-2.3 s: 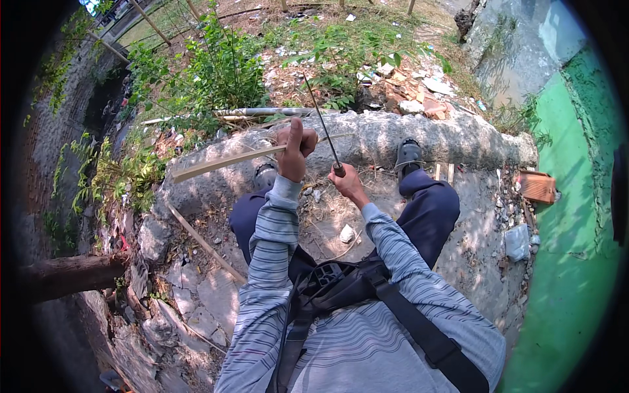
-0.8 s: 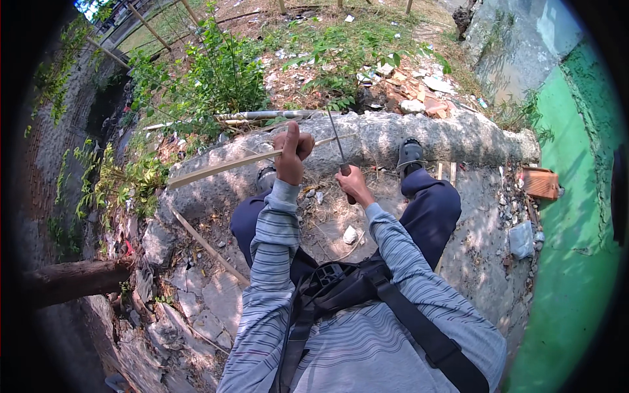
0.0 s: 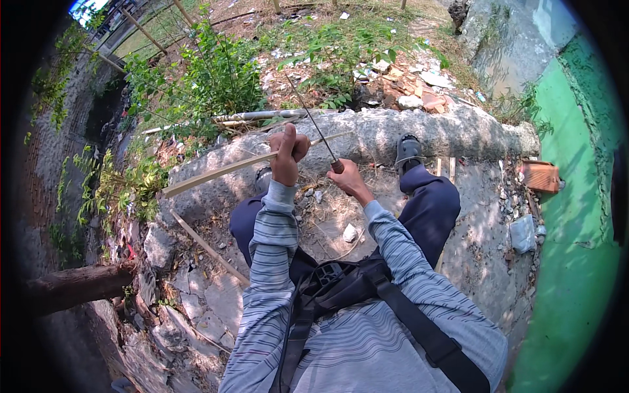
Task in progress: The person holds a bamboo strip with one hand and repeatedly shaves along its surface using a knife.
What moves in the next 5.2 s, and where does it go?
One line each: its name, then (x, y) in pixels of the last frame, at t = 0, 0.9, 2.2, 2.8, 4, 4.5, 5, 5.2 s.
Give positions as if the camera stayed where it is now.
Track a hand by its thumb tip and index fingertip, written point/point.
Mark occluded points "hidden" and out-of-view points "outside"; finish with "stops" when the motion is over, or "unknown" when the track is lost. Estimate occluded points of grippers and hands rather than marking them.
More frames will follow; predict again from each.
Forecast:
thin bamboo strip: (259, 158) (260, 159) (214, 121) (234, 105) (232, 113) (228, 109) stops
knife with brown handle: (318, 131) (336, 151) (329, 163) (349, 180) (304, 133) (299, 130) (295, 129) (293, 130)
left hand: (284, 124)/(291, 159) (281, 124)/(291, 158) (235, 109)/(261, 107) (246, 96)/(276, 115) (263, 109)/(285, 132) (246, 112)/(278, 119) (243, 117)/(271, 129) (241, 117)/(268, 130)
right hand: (328, 173)/(336, 174) (333, 178)/(339, 180) (329, 178)/(330, 185) (341, 186)/(347, 187) (309, 176)/(316, 175) (303, 170)/(305, 172) (298, 168)/(303, 172) (297, 168)/(302, 171)

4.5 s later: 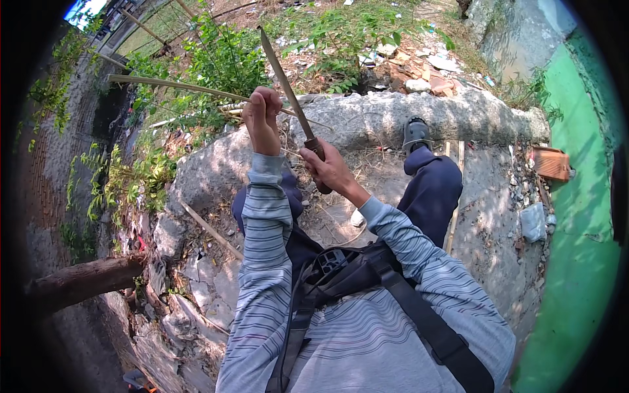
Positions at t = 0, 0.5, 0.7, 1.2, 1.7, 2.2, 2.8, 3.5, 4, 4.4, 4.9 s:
thin bamboo strip: (224, 94) (226, 91) (226, 92) (225, 95) (218, 108) (226, 107) (227, 106) (226, 111) (224, 119) stops
knife with brown handle: (299, 112) (294, 111) (293, 113) (292, 113) (283, 113) (290, 111) (310, 122) (311, 122) (297, 120) (293, 119) (290, 116)
left hand: (241, 96)/(275, 102) (239, 101)/(269, 112) (237, 101)/(266, 113) (236, 103)/(269, 105) (182, 89)/(221, 93) (199, 80)/(223, 106) (206, 76)/(233, 104) (197, 80)/(234, 104) (179, 128)/(233, 121) (186, 132)/(232, 133) (182, 134)/(229, 134)

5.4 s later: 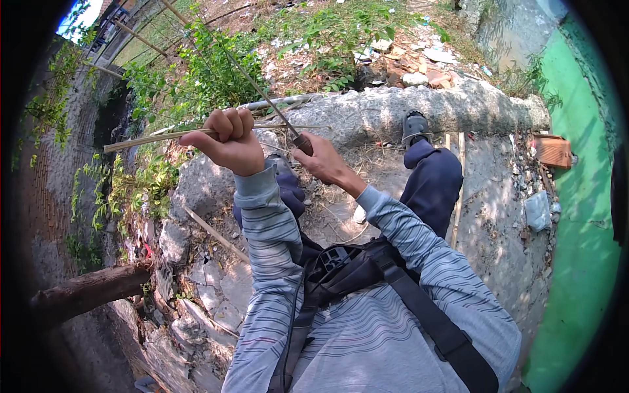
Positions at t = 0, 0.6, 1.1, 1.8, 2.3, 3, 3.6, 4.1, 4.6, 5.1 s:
knife with brown handle: (283, 118) (285, 122) (293, 125) (311, 129) (297, 126) (310, 130) (292, 125) (286, 123) (296, 127) (285, 120)
right hand: (294, 152)/(302, 150) (296, 154)/(303, 149) (295, 152)/(302, 148) (315, 154)/(322, 149) (305, 153)/(310, 151) (314, 154)/(318, 153) (296, 156)/(300, 157) (298, 157)/(304, 159) (302, 153)/(310, 155) (293, 154)/(300, 157)

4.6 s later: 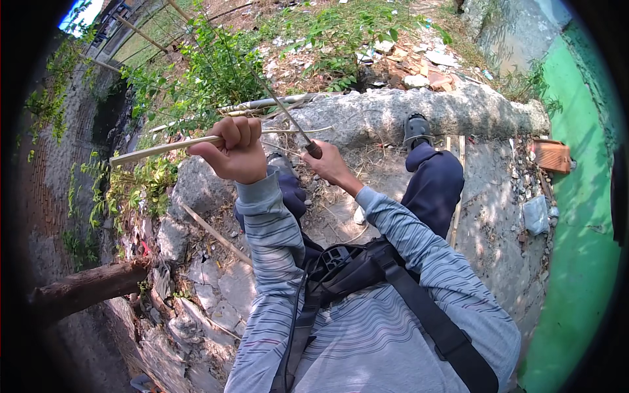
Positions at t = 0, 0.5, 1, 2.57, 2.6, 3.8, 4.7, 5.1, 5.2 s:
thin bamboo strip: (220, 138) (214, 136) (212, 136) (217, 150) (216, 148) (200, 123) (201, 129) stops
knife with brown handle: (299, 128) (288, 120) (290, 121) (310, 137) (310, 136) (315, 148) (319, 140) (312, 148) (320, 145)
left hand: (180, 155)/(227, 148) (172, 155)/(219, 145) (171, 157)/(216, 146) (182, 168)/(227, 158) (181, 167)/(226, 158) (142, 142)/(181, 135) (144, 150)/(183, 141) (139, 155)/(175, 145) (141, 153)/(177, 144)
right hand: (305, 154)/(312, 155) (295, 154)/(303, 157) (298, 150)/(302, 152) (316, 159)/(324, 158) (313, 160)/(321, 158) (323, 157)/(325, 165) (328, 166)/(333, 165) (321, 166)/(325, 161) (325, 167)/(330, 165)

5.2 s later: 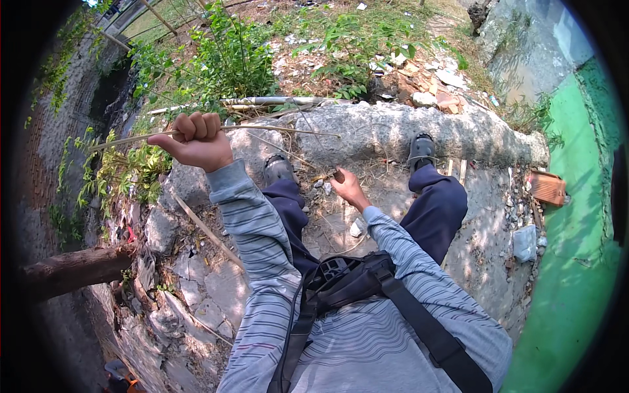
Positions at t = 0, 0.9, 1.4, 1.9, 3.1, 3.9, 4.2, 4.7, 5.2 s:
thin bamboo strip: (213, 128) (211, 123) (210, 131) (210, 130) (211, 133) (211, 145) stops
knife with brown handle: (327, 155) (348, 167) (325, 155) (321, 154) (348, 170) (343, 170) (342, 171) (347, 169) (348, 167)
left hand: (145, 145)/(186, 139) (144, 140)/(185, 134) (140, 146)/(181, 142) (141, 146)/(181, 141) (138, 149)/(176, 141) (133, 166)/(166, 150) (131, 174)/(167, 161) stops
right hand: (331, 178)/(335, 176) (347, 182)/(352, 179) (328, 180)/(332, 181) (327, 180)/(331, 173) (344, 183)/(348, 185) (340, 182)/(346, 184) (338, 173)/(340, 185) (348, 172)/(348, 187) (349, 171)/(351, 185)

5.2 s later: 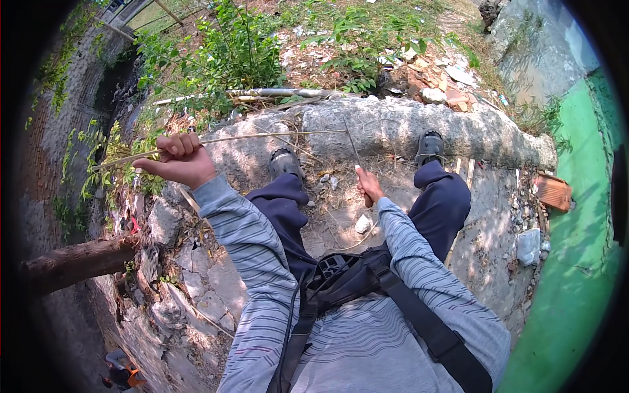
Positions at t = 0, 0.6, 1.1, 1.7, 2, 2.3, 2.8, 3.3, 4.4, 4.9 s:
thin bamboo strip: (218, 140) (231, 155) (232, 150) (232, 150) (232, 152) (230, 150) (230, 148) (231, 146) (228, 146) (231, 142)
knife with brown handle: (358, 162) (361, 160) (355, 160) (357, 163) (358, 142) (358, 160) (355, 158) (362, 152) (357, 163) (309, 149)
left hand: (134, 168)/(171, 155) (141, 169)/(165, 173) (143, 159)/(165, 167) (136, 167)/(165, 167) (138, 168)/(166, 169) (142, 164)/(167, 167) (142, 159)/(167, 164) (144, 155)/(169, 161) (132, 178)/(167, 156) (135, 170)/(173, 153)
right hand: (359, 166)/(360, 181) (355, 171)/(358, 179) (358, 165)/(355, 180) (357, 167)/(358, 182) (355, 153)/(356, 167) (355, 164)/(357, 178) (357, 165)/(357, 179) (356, 166)/(360, 175) (354, 179)/(357, 184) (313, 174)/(319, 166)

